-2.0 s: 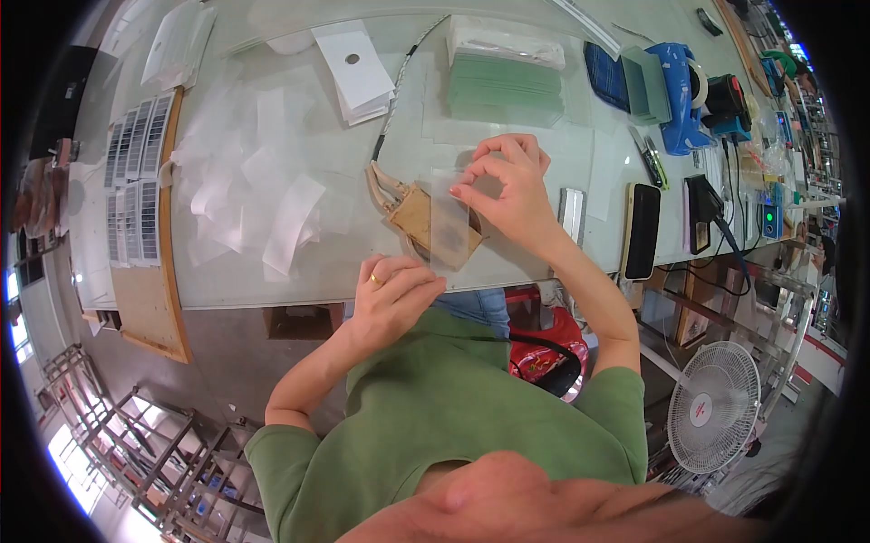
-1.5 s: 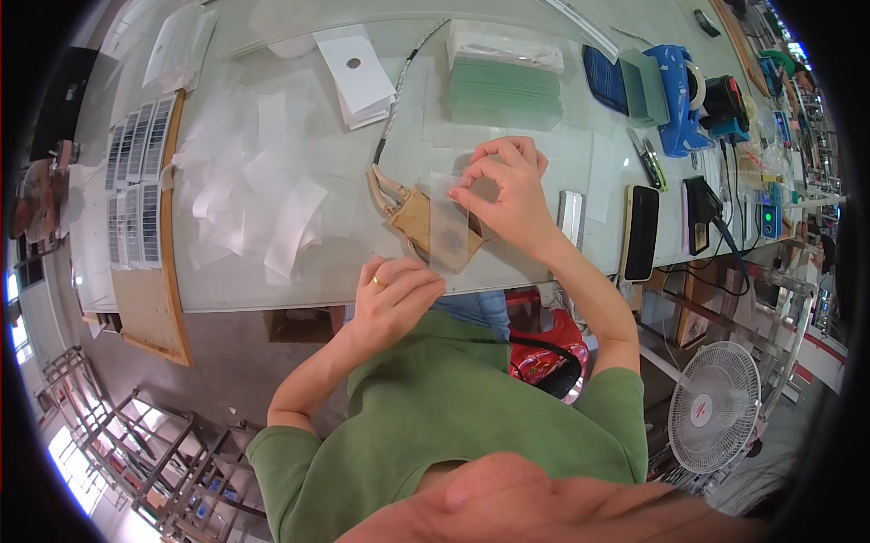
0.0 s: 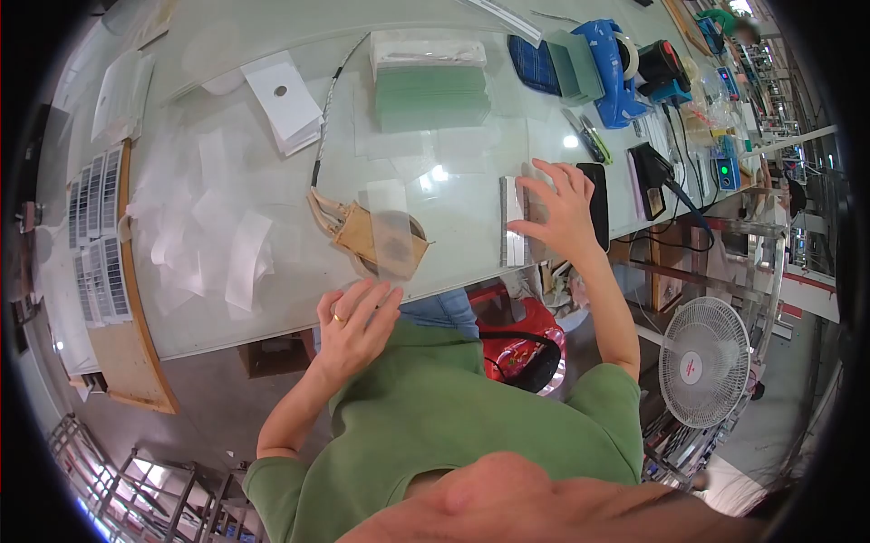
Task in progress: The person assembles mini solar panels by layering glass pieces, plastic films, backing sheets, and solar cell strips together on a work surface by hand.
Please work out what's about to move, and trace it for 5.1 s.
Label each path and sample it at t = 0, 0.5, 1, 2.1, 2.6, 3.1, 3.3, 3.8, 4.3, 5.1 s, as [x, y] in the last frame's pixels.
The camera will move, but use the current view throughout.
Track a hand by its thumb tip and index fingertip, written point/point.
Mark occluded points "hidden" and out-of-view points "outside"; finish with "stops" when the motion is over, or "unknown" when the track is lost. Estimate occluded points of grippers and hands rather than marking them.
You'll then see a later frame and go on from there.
solar cell strip: [514, 220] [515, 222] [518, 224] [385, 236] stops
right hand: [514, 227]/[524, 180] [516, 218]/[530, 179] [530, 207]/[536, 185] [390, 207]/[391, 186] stops

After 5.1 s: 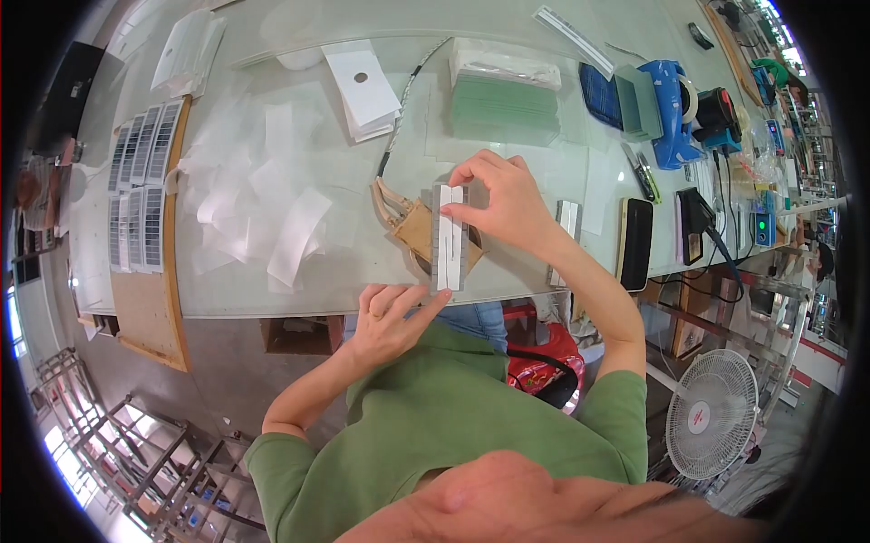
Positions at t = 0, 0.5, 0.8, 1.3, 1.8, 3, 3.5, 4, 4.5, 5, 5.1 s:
solar cell strip: [450, 238] [449, 240] [449, 240] [449, 240] hidden [488, 253] [454, 268] [446, 260] [431, 275] [105, 236] [111, 230]
white backing sheet with hole: [362, 81] [362, 81] [364, 81] [447, 193] [451, 241] hidden hidden hidden hidden hidden hidden
left hand: [417, 311]/[444, 294] [394, 244]/[406, 232] [364, 128]/[359, 107] [407, 257]/[429, 246] [416, 303]/[432, 302] [446, 253]/[468, 244] [427, 255]/[452, 259] [424, 274]/[418, 287] [407, 290]/[412, 279] [100, 255]/[99, 250] [104, 248]/[104, 241]
right hand: [449, 214]/[460, 188] [465, 204]/[481, 170] [471, 211]/[486, 183] [478, 184]/[467, 192] [463, 239]/[485, 242] [503, 256]/[511, 250] [479, 234]/[480, 227] [472, 232]/[487, 216] [471, 239]/[483, 208] [481, 217]/[490, 194] [488, 212]/[497, 192]

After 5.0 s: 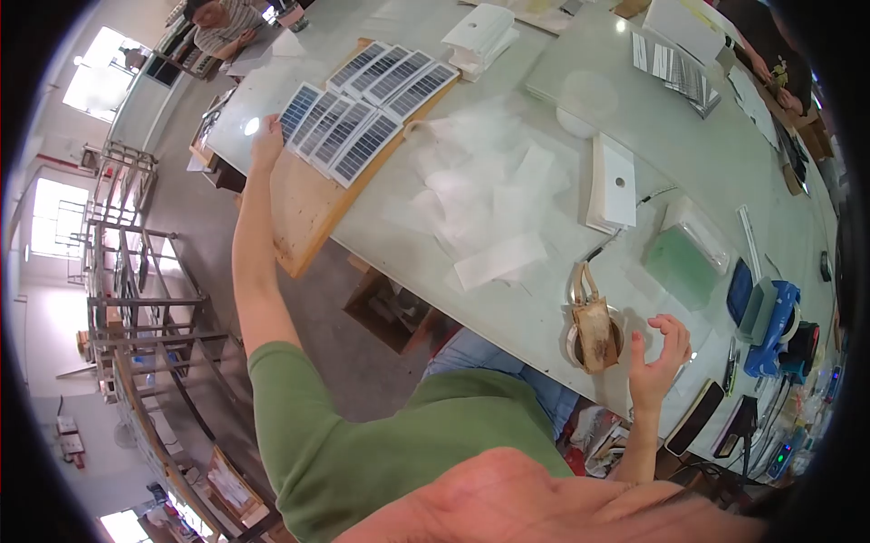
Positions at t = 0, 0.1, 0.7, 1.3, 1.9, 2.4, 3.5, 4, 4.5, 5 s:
clear glass piece: hidden hidden [678, 259] [632, 335] [605, 334] [610, 347] hidden hidden hidden hidden
translucent plastic film: hidden hidden hidden [519, 247] [522, 248] [569, 299] [595, 346] [601, 337] stops
left hand: [278, 121]/[278, 116] [285, 119]/[287, 114] [509, 253]/[507, 232] [534, 263]/[530, 246] [525, 260]/[519, 253] [559, 305]/[556, 295] [551, 374]/[566, 380] [561, 374]/[578, 374] stops
right hand: [635, 337]/[652, 325] [641, 336]/[656, 326] [677, 289]/[686, 279] [638, 333]/[660, 297] [616, 334]/[635, 303] [588, 310]/[595, 300] [621, 321]/[628, 320] [623, 309]/[632, 311] [622, 308]/[634, 310] [655, 339]/[670, 327]

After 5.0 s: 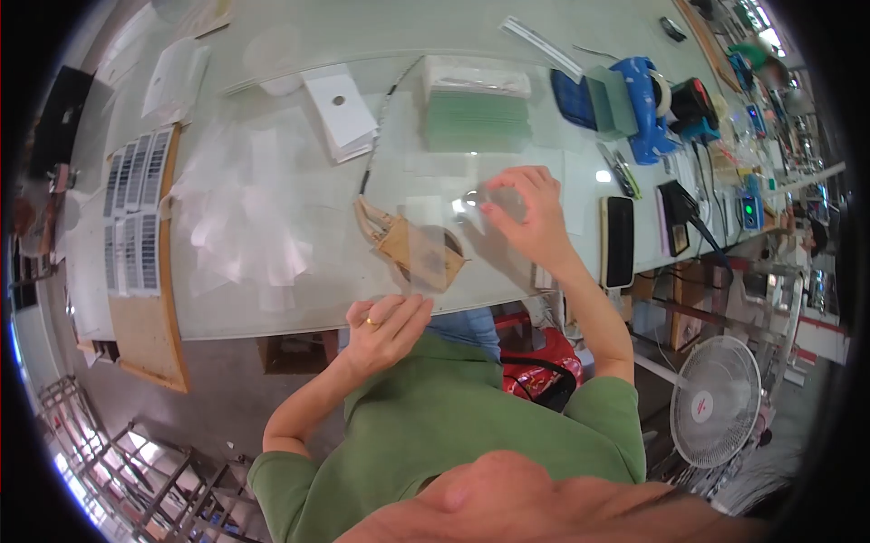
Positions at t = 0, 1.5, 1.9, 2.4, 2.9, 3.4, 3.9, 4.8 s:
solar cell strip: hidden [522, 249] [507, 263] [468, 288] [475, 290] [503, 274] [425, 245] [423, 248]
stack of solar cell strips: [544, 276] [520, 253] [518, 241] stops
left hand: [417, 315]/[426, 305] [403, 317]/[422, 306] [400, 320]/[423, 305] [403, 319]/[422, 305] [421, 323]/[425, 305] [415, 320]/[424, 305] [409, 318]/[423, 306] [403, 317]/[424, 306]
right hand: [488, 210]/[496, 188] [525, 248]/[552, 215] [539, 241]/[557, 217] [490, 289]/[518, 248] [481, 294]/[510, 255] [511, 266]/[518, 222] [430, 219]/[436, 196] [425, 224]/[430, 198]

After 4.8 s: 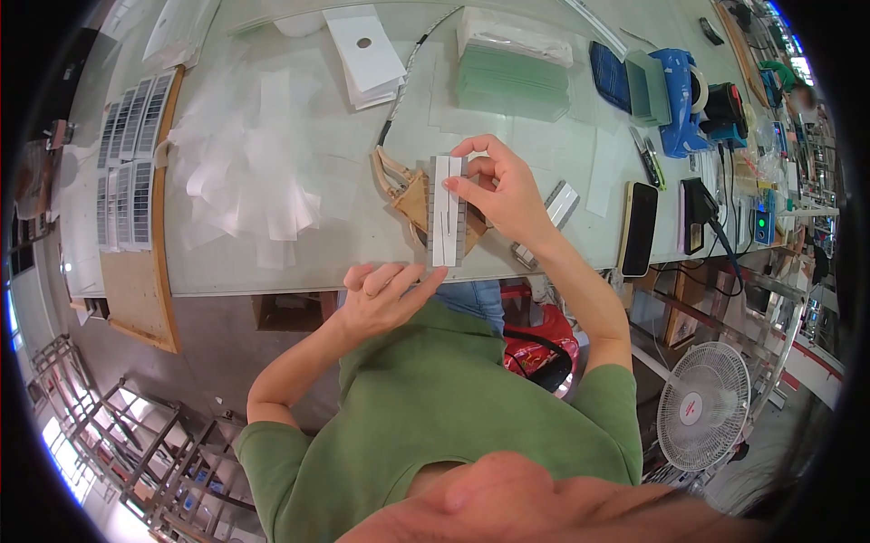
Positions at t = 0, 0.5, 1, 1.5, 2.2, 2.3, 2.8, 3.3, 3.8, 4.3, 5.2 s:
white backing sheet with hole: [364, 46] [364, 46] [364, 46] [364, 46] [364, 46] [364, 46] [364, 46] [364, 46] [364, 46] [358, 40] [448, 215]
left hand: [413, 283]/[438, 273] [413, 284]/[438, 273] [418, 283]/[438, 274] [423, 286]/[439, 272] [424, 289]/[439, 271] [424, 289]/[439, 271] [424, 291]/[439, 271] [422, 289]/[439, 272] [379, 106]/[369, 76] [324, 46]/[331, 44] [409, 281]/[427, 278]
right hand: [449, 185]/[457, 157] [450, 184]/[459, 158] [453, 183]/[460, 159] [453, 183]/[462, 160] [452, 183]/[465, 156] [451, 183]/[465, 156] [446, 188]/[462, 160] [446, 191]/[462, 158] [456, 187]/[476, 157] [467, 171]/[481, 149] [460, 207]/[482, 212]

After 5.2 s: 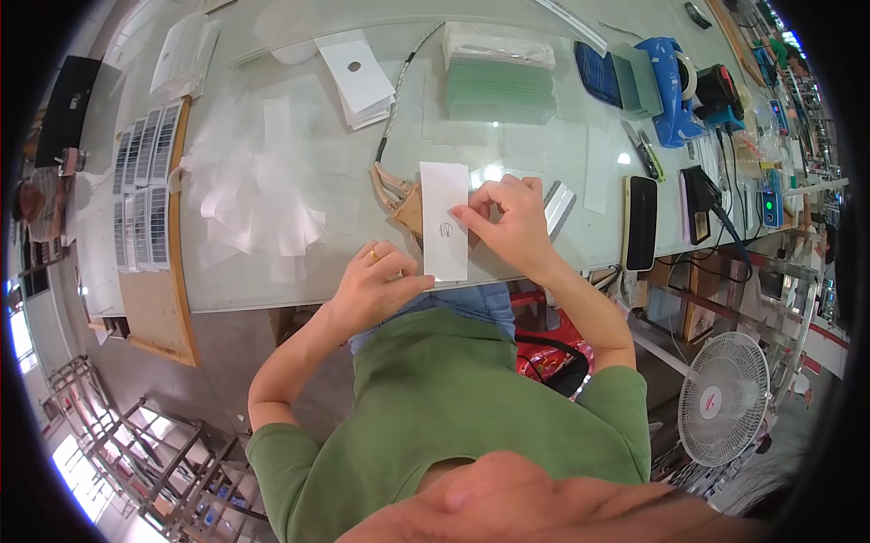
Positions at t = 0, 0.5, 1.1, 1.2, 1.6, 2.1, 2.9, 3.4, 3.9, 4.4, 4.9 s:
solar cell strip: hidden hidden [474, 236] [468, 238] [444, 241] [414, 273] [138, 335] [154, 325] stops
clear glass piece: hidden hidden hidden hidden hidden hidden hidden hidden [496, 84] [508, 152] [442, 221]
left hand: [413, 288]/[428, 283] [426, 281]/[430, 270] [425, 195]/[470, 215] [423, 193]/[468, 216] [423, 254]/[415, 264] [400, 288]/[407, 274] [166, 322]/[165, 310] [169, 305]/[158, 291] [306, 178]/[282, 178] [289, 163]/[260, 160] [277, 174]/[261, 177]
right hand: [456, 214]/[477, 217] [453, 225]/[476, 208] [494, 217]/[504, 198] [489, 205]/[493, 192] [468, 218]/[483, 196] [451, 241]/[458, 202] [437, 224]/[437, 192] [499, 171]/[510, 150] [506, 108]/[508, 96] [513, 137]/[525, 70] [456, 218]/[458, 158]

